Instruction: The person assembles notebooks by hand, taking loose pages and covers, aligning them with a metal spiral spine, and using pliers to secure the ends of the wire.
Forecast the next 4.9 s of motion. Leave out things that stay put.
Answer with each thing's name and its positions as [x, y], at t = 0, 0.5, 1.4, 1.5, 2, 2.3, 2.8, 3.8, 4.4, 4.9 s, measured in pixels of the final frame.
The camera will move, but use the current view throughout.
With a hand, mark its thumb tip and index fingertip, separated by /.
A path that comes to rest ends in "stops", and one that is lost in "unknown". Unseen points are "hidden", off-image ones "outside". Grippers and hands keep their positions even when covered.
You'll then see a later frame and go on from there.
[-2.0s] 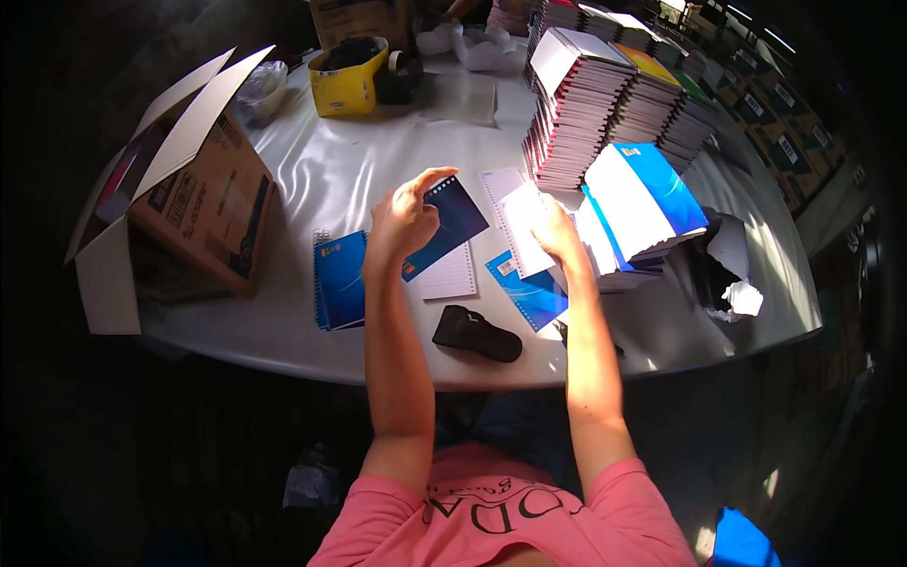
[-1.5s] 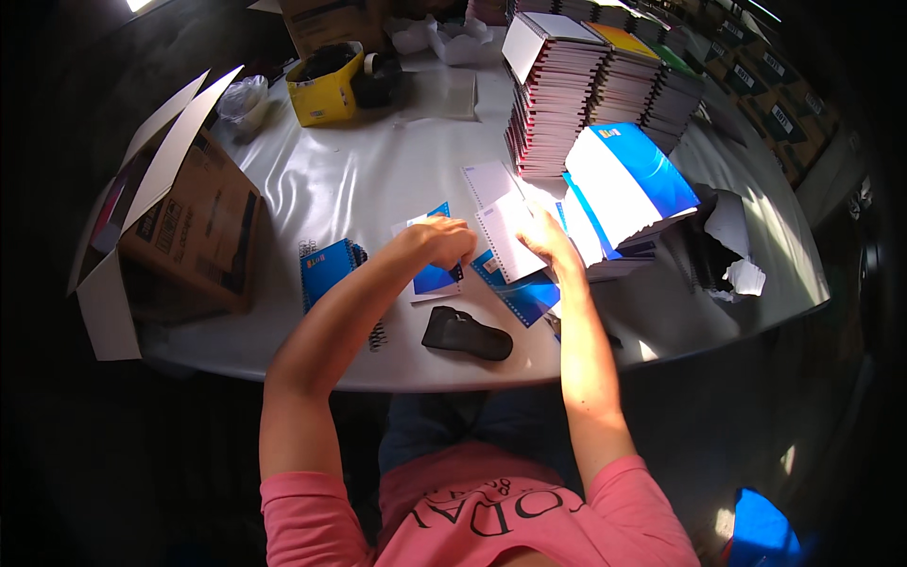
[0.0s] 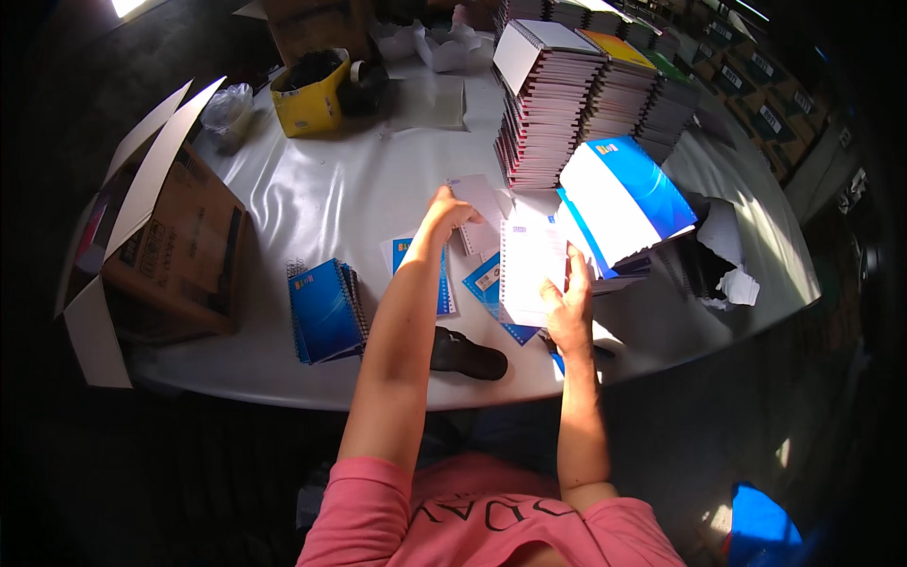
blue punched front cover: [422, 278] [422, 278] [427, 273] [424, 268] [347, 209] [332, 213] [308, 226] [429, 264] [442, 276] [461, 277]
bundle of white punched pages: [533, 272] [535, 251] [520, 261] [523, 261] [484, 256] [459, 255] [419, 282] [441, 310] [449, 249] [462, 249]
bundle of white punched pages: [478, 213] [461, 201] [470, 293] stops
left hand: [478, 218]/[456, 194] [457, 192]/[454, 158] [446, 277]/[385, 219] [430, 272]/[376, 215] [333, 202]/[311, 176] [318, 204]/[295, 164] [303, 211]/[283, 178] [432, 259]/[398, 236] [423, 257]/[356, 217] [451, 253]/[438, 229]
right hand: [543, 276]/[555, 242] [544, 258]/[557, 229] [529, 265]/[538, 233] [536, 260]/[541, 231] [491, 256]/[498, 222] [464, 246]/[469, 212] [431, 251]/[446, 225] [439, 267]/[446, 233] [481, 280]/[463, 245] [485, 270]/[492, 214]

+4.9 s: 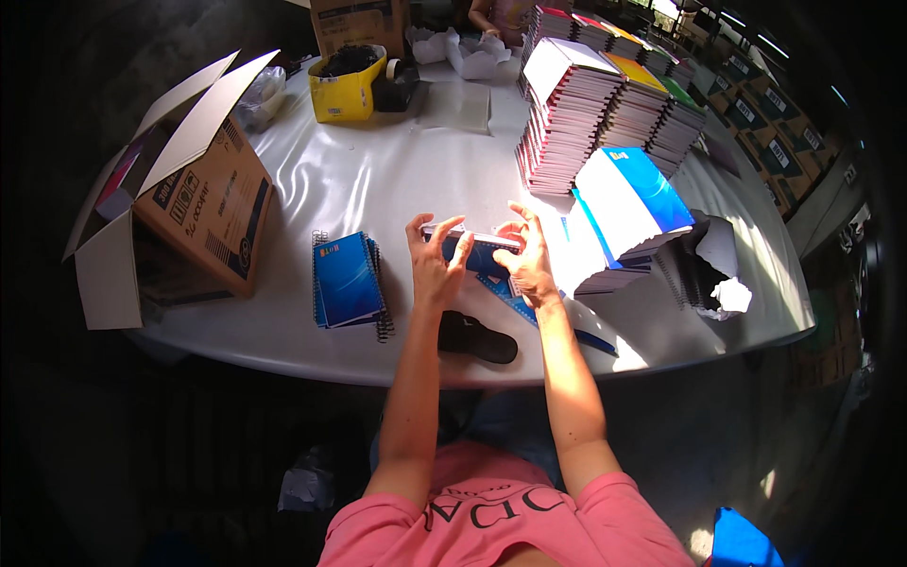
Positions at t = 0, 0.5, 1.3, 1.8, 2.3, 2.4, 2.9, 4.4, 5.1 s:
blue punched front cover: [479, 257] [473, 274] [479, 292] [476, 307] [456, 318] [457, 316] [457, 314] [463, 267] [463, 267]
bundle of white punched pages: [478, 238] [478, 260] [483, 285] [476, 302] [476, 313] [477, 312] [478, 316] [479, 297] [479, 297]
bundle of white punched pages: [501, 248] [501, 248] [501, 248] [519, 257] [504, 245] [510, 224] [507, 240] [485, 161] [428, 271]
left hand: [467, 240]/[457, 217] [483, 273]/[462, 255] [492, 294]/[461, 263] [475, 313]/[453, 295] [478, 322]/[459, 304] [479, 322]/[460, 303] [478, 327]/[460, 306] [481, 253]/[443, 210] [407, 253]/[443, 228]
right hand: [497, 259]/[508, 209] [515, 247]/[502, 219] [459, 259]/[449, 230] [506, 278]/[534, 220] [509, 238]/[503, 218] [510, 224]/[501, 203] [519, 312]/[529, 268] [507, 194]/[515, 180] [478, 288]/[487, 226]

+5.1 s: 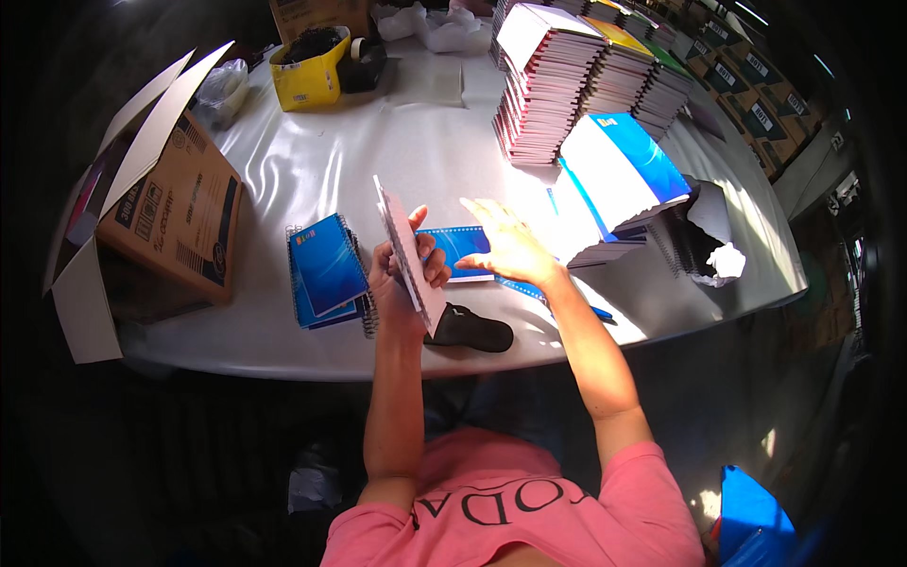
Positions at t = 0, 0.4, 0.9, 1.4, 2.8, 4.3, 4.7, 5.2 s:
blue punched front cover: [456, 251] [456, 251] [479, 182] [497, 206] stops
bundle of white punched pages: [468, 278] [468, 278] [468, 278] [441, 252] stops
bundle of white punched pages: [411, 258] [390, 331] [389, 335] [400, 340] [409, 333] [422, 308] [426, 299] [407, 314]
left hand: [387, 241]/[423, 209] [347, 308]/[408, 272] [320, 325]/[390, 276] [361, 317]/[397, 292] [363, 314]/[399, 291] [380, 279]/[418, 265] [385, 265]/[417, 263] [367, 289]/[412, 236]
right hand: [465, 269]/[469, 203] [462, 283]/[448, 208] [483, 225]/[498, 170] [460, 280]/[449, 209] [453, 287]/[448, 235] [462, 242]/[465, 247] [484, 184]/[487, 189] [435, 314]/[446, 293]

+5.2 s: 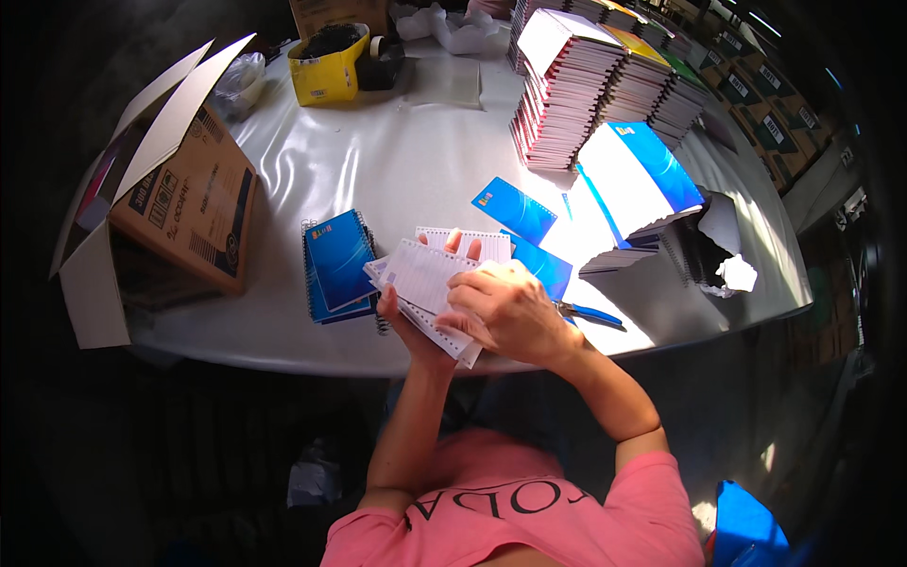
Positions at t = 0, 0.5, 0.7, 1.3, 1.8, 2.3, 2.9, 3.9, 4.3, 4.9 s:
blue punched front cover: [514, 210] [514, 210] [514, 210] [497, 208] [490, 167] [529, 192] [519, 190] [508, 195] stops
bundle of white punched pages: [422, 312] [428, 307] [421, 294] [417, 328] [446, 318] [428, 228] [437, 315] [441, 315] [445, 306] [446, 335]
blue back cover with barcode: [539, 266] [539, 266] [539, 266] [539, 266] [539, 266] [539, 266] [539, 266] [526, 241] [529, 210] [438, 298]
left hand: [383, 285]/[429, 235] [377, 298]/[416, 249] [393, 295]/[411, 253] [355, 299]/[391, 256] [374, 266]/[430, 261] [423, 248]/[427, 246] [394, 268]/[418, 259] [398, 264]/[422, 263] [403, 256]/[426, 247] [411, 260]/[425, 244]
right hand: [450, 313]/[461, 292] [492, 262]/[521, 198] [455, 321]/[446, 285] [507, 221]/[523, 173] [531, 172]/[519, 144] [568, 188]/[554, 162] [545, 186]/[542, 159] [520, 267]/[525, 239] [533, 233]/[531, 207] [476, 370]/[451, 294]

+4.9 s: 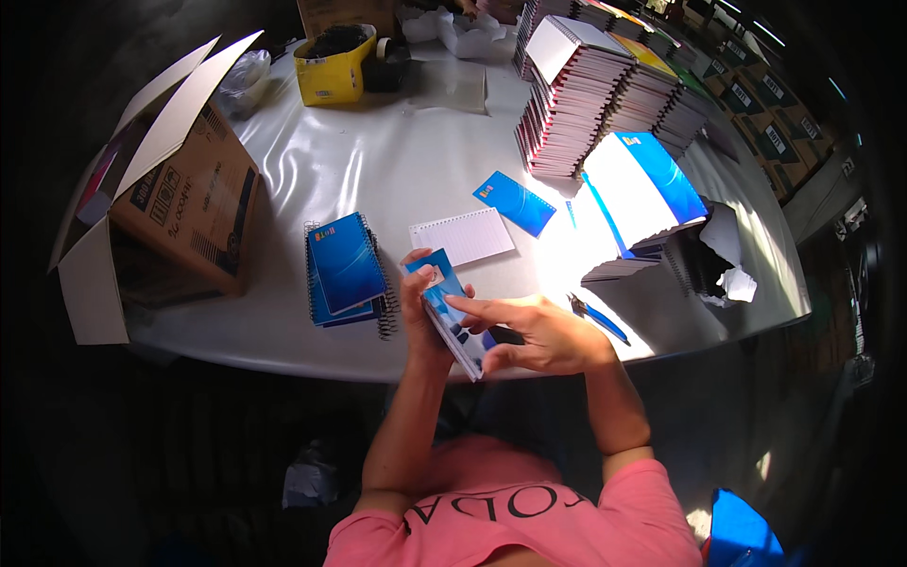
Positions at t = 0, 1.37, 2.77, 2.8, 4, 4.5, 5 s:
bundle of white punched pages: [449, 340] [501, 271] [506, 316] [507, 315] [506, 321] [493, 324] [499, 314]
blue punched front cover: hidden [501, 295] [503, 329] [503, 328] [502, 332] [485, 335] [496, 325]
black handheld tool: [496, 340] [496, 340] [496, 340] [496, 340] [496, 340] [533, 256] [568, 323]
metal spiral coil: hidden hidden [695, 294] [676, 303] [550, 329] [563, 349] [564, 348]
left hand: [416, 265]/[430, 249] [475, 276]/[458, 253] [529, 331]/[499, 313] [530, 331]/[500, 313] [520, 335]/[496, 313] [505, 342]/[476, 319] [522, 336]/[481, 311]
right hand: [479, 376]/[455, 300] [517, 304]/[553, 256] [710, 270]/[712, 243] [688, 281]/[688, 252] [546, 339]/[542, 319] [551, 288]/[544, 259] [572, 324]/[550, 312]

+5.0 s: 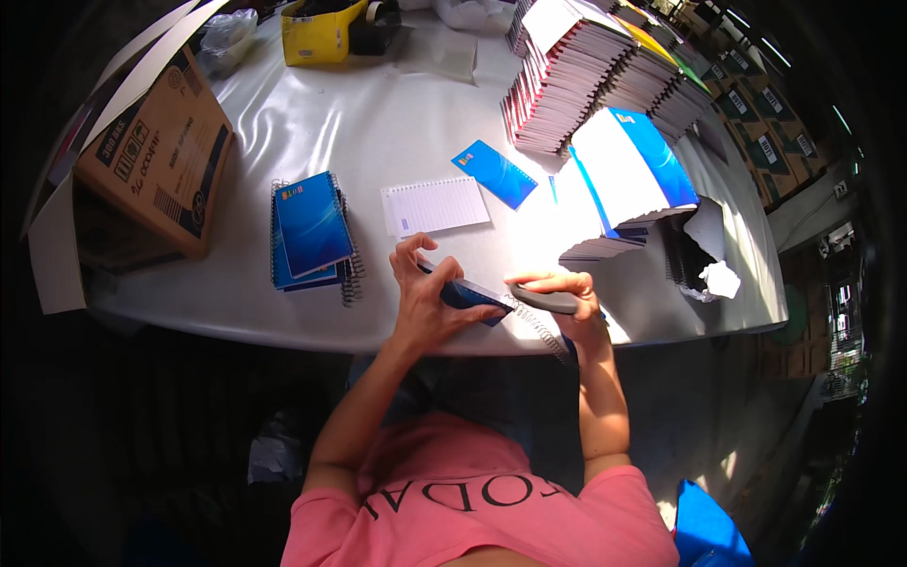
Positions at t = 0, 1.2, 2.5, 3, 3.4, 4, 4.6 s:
bundle of white punched pages: [472, 286] [431, 268] hidden hidden hidden hidden hidden
blue punched front cover: [468, 298] [432, 278] [462, 254] [455, 252] [456, 250] [323, 219] [305, 225]
black handheld tool: [546, 299] [472, 290] [456, 216] stops
blue-handled pliers: [580, 299] [580, 299] [508, 324] [502, 330] [482, 343] [537, 310] [537, 310]
metal spiral coil: [539, 326] [521, 322] [481, 252] [478, 248] [479, 246] [280, 203] [273, 227]
left hand: [495, 311]/[453, 281] [486, 308]/[428, 252] [471, 286]/[455, 273] [468, 289]/[456, 278] [463, 293]/[454, 277] [275, 267]/[246, 240] [321, 286]/[284, 245]
right hand: [549, 301]/[526, 287] [499, 291]/[472, 275] [491, 346]/[506, 301] [485, 348]/[502, 306] [495, 344]/[483, 323] [365, 217]/[398, 143] [328, 206]/[359, 175]

